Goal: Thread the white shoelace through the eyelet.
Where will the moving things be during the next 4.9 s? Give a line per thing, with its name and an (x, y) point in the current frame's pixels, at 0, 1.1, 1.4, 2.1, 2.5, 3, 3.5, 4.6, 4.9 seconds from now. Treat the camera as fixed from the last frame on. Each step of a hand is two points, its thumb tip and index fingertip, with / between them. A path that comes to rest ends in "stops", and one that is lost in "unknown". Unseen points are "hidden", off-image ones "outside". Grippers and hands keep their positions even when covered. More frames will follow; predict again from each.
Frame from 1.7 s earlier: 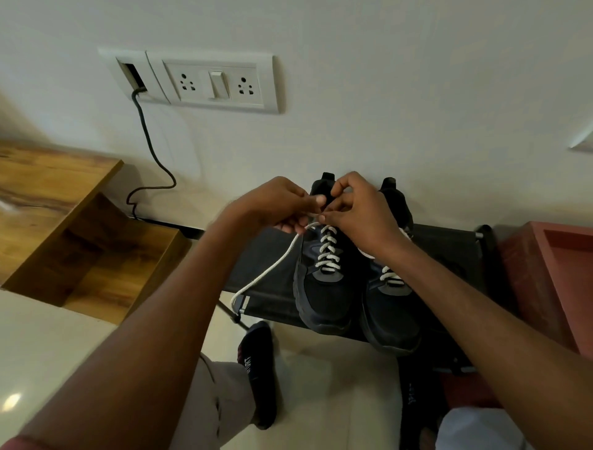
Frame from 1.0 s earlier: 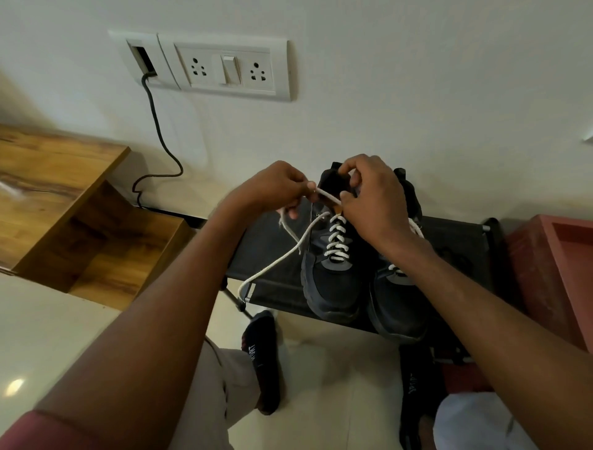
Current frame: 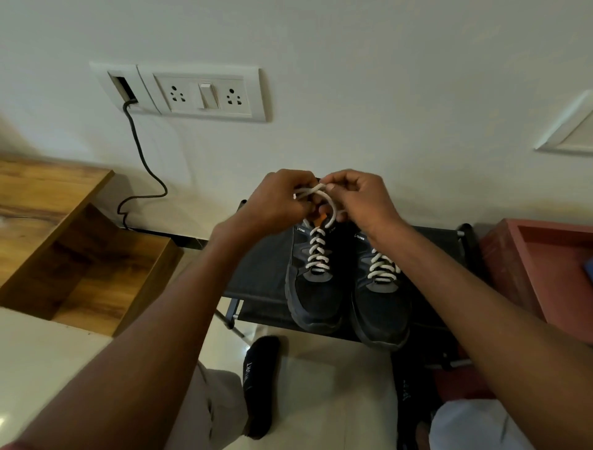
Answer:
left hand: (311, 202)/(313, 196) (304, 185)/(307, 192) (315, 188)/(315, 195) (307, 229)/(300, 233) (295, 230)/(286, 237) (314, 181)/(309, 195) (303, 187)/(299, 206) (318, 216)/(312, 207) (309, 208)/(317, 206)
right hand: (326, 191)/(319, 189) (356, 161)/(356, 175) (324, 194)/(326, 198) (323, 229)/(330, 228) (349, 215)/(356, 216) (333, 185)/(333, 200) (347, 190)/(342, 202) (330, 191)/(321, 207) (321, 197)/(324, 212)

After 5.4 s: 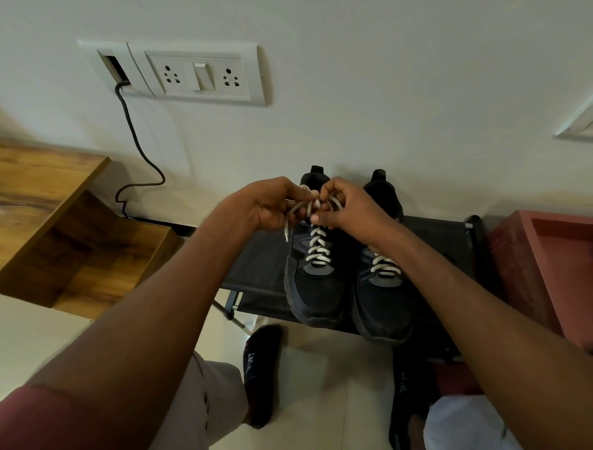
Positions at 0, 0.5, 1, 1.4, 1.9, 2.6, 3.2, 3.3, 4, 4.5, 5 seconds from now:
left hand: (312, 202)/(313, 199) (313, 197)/(314, 201) (309, 209)/(313, 204) (266, 214)/(269, 214) (309, 230)/(298, 230) (300, 160)/(307, 180) (316, 189)/(318, 200) (314, 190)/(315, 196) (313, 193)/(312, 190) (316, 197)/(310, 201) (286, 215)/(285, 219)
right hand: (314, 215)/(323, 202) (319, 206)/(324, 206) (321, 207)/(329, 175) (365, 198)/(364, 191) (329, 218)/(331, 212) (337, 166)/(323, 177) (322, 193)/(320, 186) (329, 182)/(319, 188) (323, 190)/(321, 198) (311, 205)/(319, 199) (358, 208)/(359, 214)

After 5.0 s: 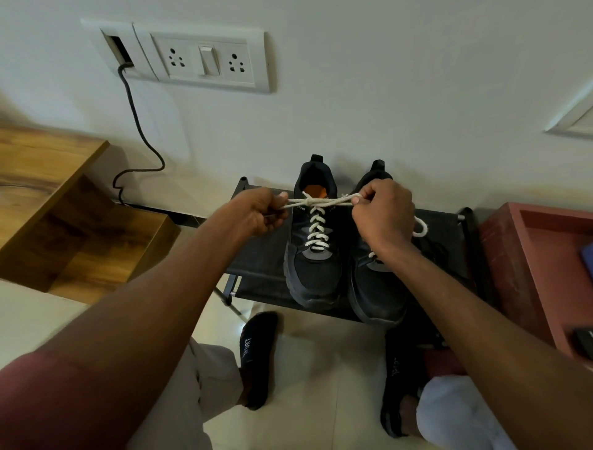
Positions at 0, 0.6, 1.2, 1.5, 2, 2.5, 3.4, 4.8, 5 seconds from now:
white shoelace: (317, 207) (317, 209) (322, 217) (322, 217) (324, 224) (289, 228) (292, 229) (349, 222) (337, 235)
black and grey sneaker: (315, 241) (315, 241) (315, 241) (315, 241) (318, 243) (292, 250) (301, 247) (339, 250) (334, 263)
black and grey sneaker: (377, 252) (377, 252) (377, 252) (377, 252) (383, 253) (341, 227) (301, 195) (279, 230) (268, 256)
left hand: (287, 201)/(286, 205) (284, 207)/(279, 216) (311, 207)/(312, 191) (303, 178)/(323, 168) (376, 203)/(407, 209) (310, 185)/(329, 193) (260, 188)/(263, 193) (254, 243)/(247, 253) (250, 267)/(245, 277)
right hand: (357, 196)/(358, 201) (364, 200)/(370, 195) (372, 226)/(391, 201) (373, 222)/(390, 204) (288, 276)/(334, 224) (304, 289)/(328, 249) (358, 253)/(353, 204) (347, 264)/(370, 234) (345, 267)/(358, 233)

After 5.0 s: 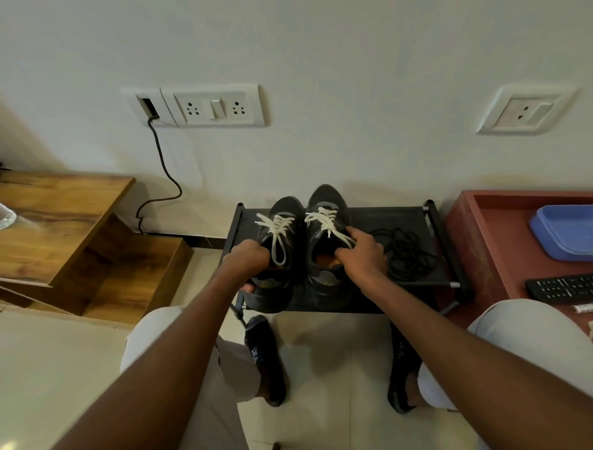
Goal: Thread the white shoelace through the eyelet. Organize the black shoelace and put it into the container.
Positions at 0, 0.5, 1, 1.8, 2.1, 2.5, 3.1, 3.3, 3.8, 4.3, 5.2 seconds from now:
white shoelace: (326, 223) (319, 214) (320, 216) (354, 226) stops
black and grey sneaker: (276, 252) (272, 242) (275, 240) (270, 230) stops
black shoelace: (404, 251) (404, 251) (404, 251) (404, 251) (402, 242) (408, 220) (413, 175) (415, 183) (403, 179) (399, 161) (406, 161)
left hand: (263, 260)/(260, 268) (256, 241)/(255, 251) (259, 246)/(257, 253) (363, 220)/(363, 224) (392, 220)/(396, 223) (415, 184)/(418, 195) (408, 150)/(399, 177) (414, 156)/(402, 185) (398, 157)/(393, 179) (389, 142)/(386, 164) (390, 133)/(412, 159)
right hand: (337, 252)/(345, 225) (335, 237)/(338, 218) (329, 241)/(337, 219) (415, 222)/(411, 230) (402, 249)/(426, 243) (414, 218)/(411, 222) (470, 179)/(473, 153) (414, 181)/(406, 183) (408, 179)/(404, 181) (403, 179)/(397, 191) (409, 176)/(406, 196)

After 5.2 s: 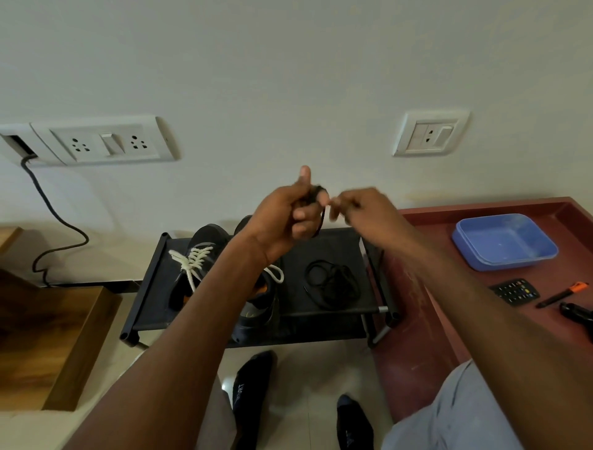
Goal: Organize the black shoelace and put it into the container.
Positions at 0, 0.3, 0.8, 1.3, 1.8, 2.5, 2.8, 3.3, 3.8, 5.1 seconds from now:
black shoelace: (315, 199) (318, 210) (311, 194) (305, 195) (304, 199) (352, 187) (396, 212) (485, 229) (478, 251) (455, 246)
black shoelace: (337, 289) (337, 289) (337, 289) (337, 289) (337, 289) (337, 289) (337, 289) (337, 289) (337, 289) (334, 273)
left hand: (300, 167)/(325, 194) (312, 170)/(335, 220) (289, 160)/(331, 195) (285, 160)/(328, 193) (285, 170)/(321, 188) (334, 180)/(364, 184) (396, 190)/(401, 207) (437, 227)/(444, 222) (462, 248)/(464, 246) (315, 231)/(312, 241)
right hand: (328, 209)/(327, 231) (342, 177)/(336, 196) (328, 224)/(326, 242) (318, 234)/(318, 255) (319, 223)/(319, 231) (362, 201)/(358, 201) (401, 215)/(404, 217) (496, 233)/(502, 230) (489, 242)/(483, 249) (334, 237)/(322, 245)

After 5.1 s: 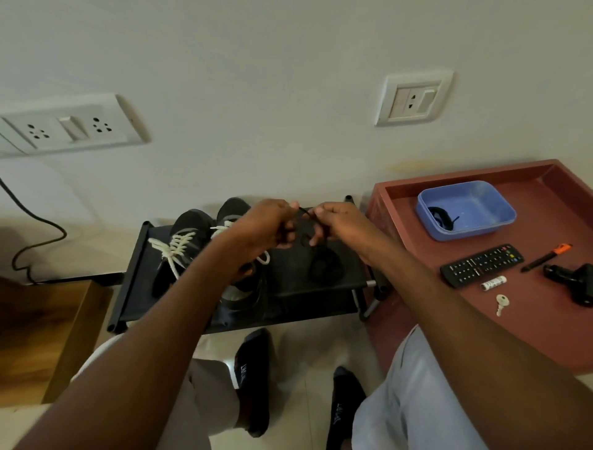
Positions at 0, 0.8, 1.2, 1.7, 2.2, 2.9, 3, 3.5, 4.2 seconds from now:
black shoelace: (321, 251) (305, 183) (307, 172) (308, 165) (306, 170) (290, 170) (308, 185) (316, 199) (353, 192)
left hand: (298, 209)/(294, 220) (292, 141)/(300, 158) (305, 153)/(317, 182) (291, 135)/(313, 166) (285, 131)/(322, 152) (282, 139)/(313, 164) (294, 143)/(327, 180) (320, 165)/(316, 183) (360, 156)/(357, 180)
right hand: (317, 214)/(305, 223) (313, 193)/(307, 212) (341, 160)/(329, 181) (323, 178)/(319, 200) (324, 197)/(321, 217) (303, 196)/(300, 204) (312, 175)/(311, 176) (333, 170)/(328, 171) (369, 175)/(366, 174)

